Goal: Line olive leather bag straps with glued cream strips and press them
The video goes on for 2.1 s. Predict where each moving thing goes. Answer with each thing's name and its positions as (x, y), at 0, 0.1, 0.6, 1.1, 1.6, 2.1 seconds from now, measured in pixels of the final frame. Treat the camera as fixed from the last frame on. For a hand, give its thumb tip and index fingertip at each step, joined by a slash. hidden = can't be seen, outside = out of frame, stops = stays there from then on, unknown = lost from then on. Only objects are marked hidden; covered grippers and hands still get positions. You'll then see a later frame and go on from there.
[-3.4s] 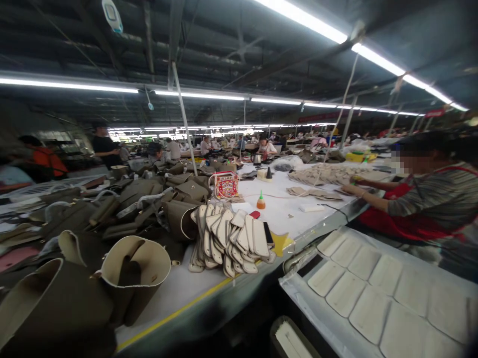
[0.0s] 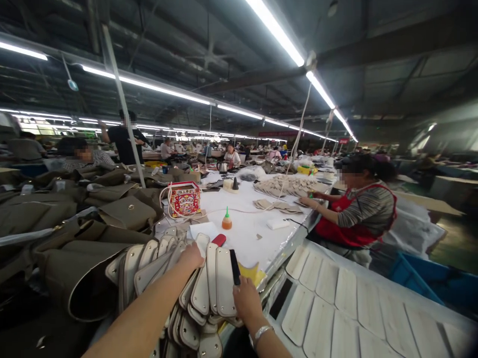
right hand: (236, 290)/(238, 280) (241, 288)/(240, 279) (228, 290)/(236, 272) (247, 285)/(245, 271) (229, 293)/(228, 272) (228, 281)/(228, 266)

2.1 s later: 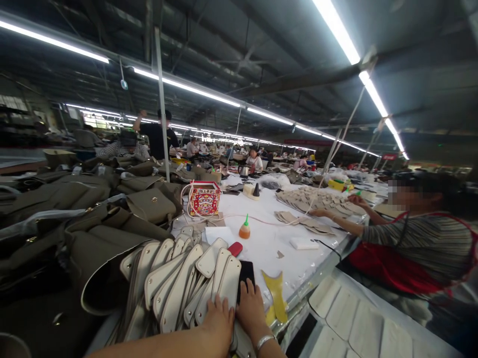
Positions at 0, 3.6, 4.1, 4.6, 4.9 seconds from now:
bunch of olive and cream leather straps: (223, 286) (213, 280) (214, 285) (53, 279) outside
pile of cream-lined leather straps: (170, 288) (170, 288) (170, 288) (183, 344) (196, 344)
left hand: (227, 352)/(232, 309) (214, 295)/(205, 263) (219, 273)/(204, 252) (70, 246)/(94, 248) outside
right hand: (242, 302)/(243, 283) (247, 308)/(248, 308) (236, 317)/(243, 307) (207, 336)/(223, 320) (211, 323)/(225, 316)

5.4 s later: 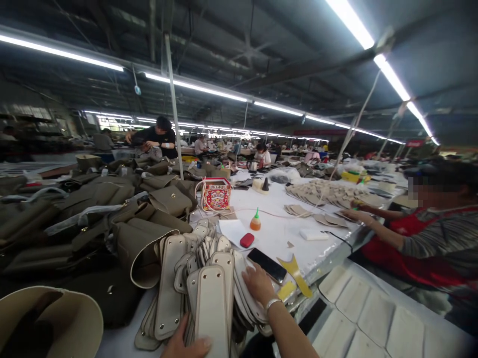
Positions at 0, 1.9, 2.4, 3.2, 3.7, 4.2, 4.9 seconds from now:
bunch of olive and cream leather straps: (211, 310) (102, 348) outside outside outside outside outside
pile of cream-lined leather straps: (240, 283) (188, 297) stops
open olive bag with cream lining: (49, 326) (49, 326) (26, 337) outside outside outside outside
right hand: (245, 272)/(246, 268) outside/(129, 328) outside/(133, 324) outside/(110, 339) outside/(137, 335) outside/(168, 347) outside/(135, 327)

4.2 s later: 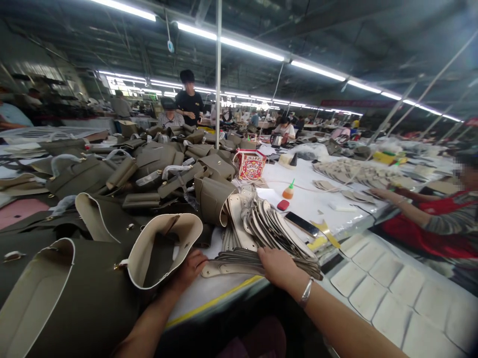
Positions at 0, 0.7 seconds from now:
bunch of olive and cream leather straps: (235, 265) (224, 262)
left hand: (206, 261)/(209, 263) (199, 251)/(201, 244)
right hand: (266, 265)/(261, 257) (231, 279)/(231, 246)

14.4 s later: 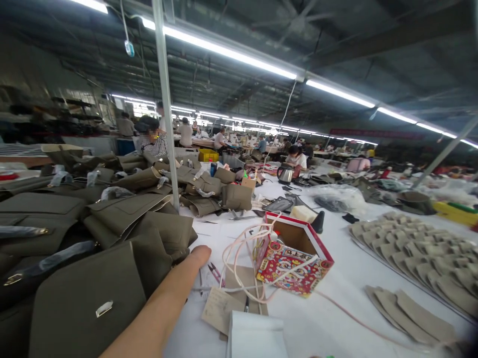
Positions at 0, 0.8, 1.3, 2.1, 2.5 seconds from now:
left hand: (210, 259)/(208, 255) (213, 253)/(211, 249) (225, 248)/(222, 246) outside (214, 327)/(231, 338)

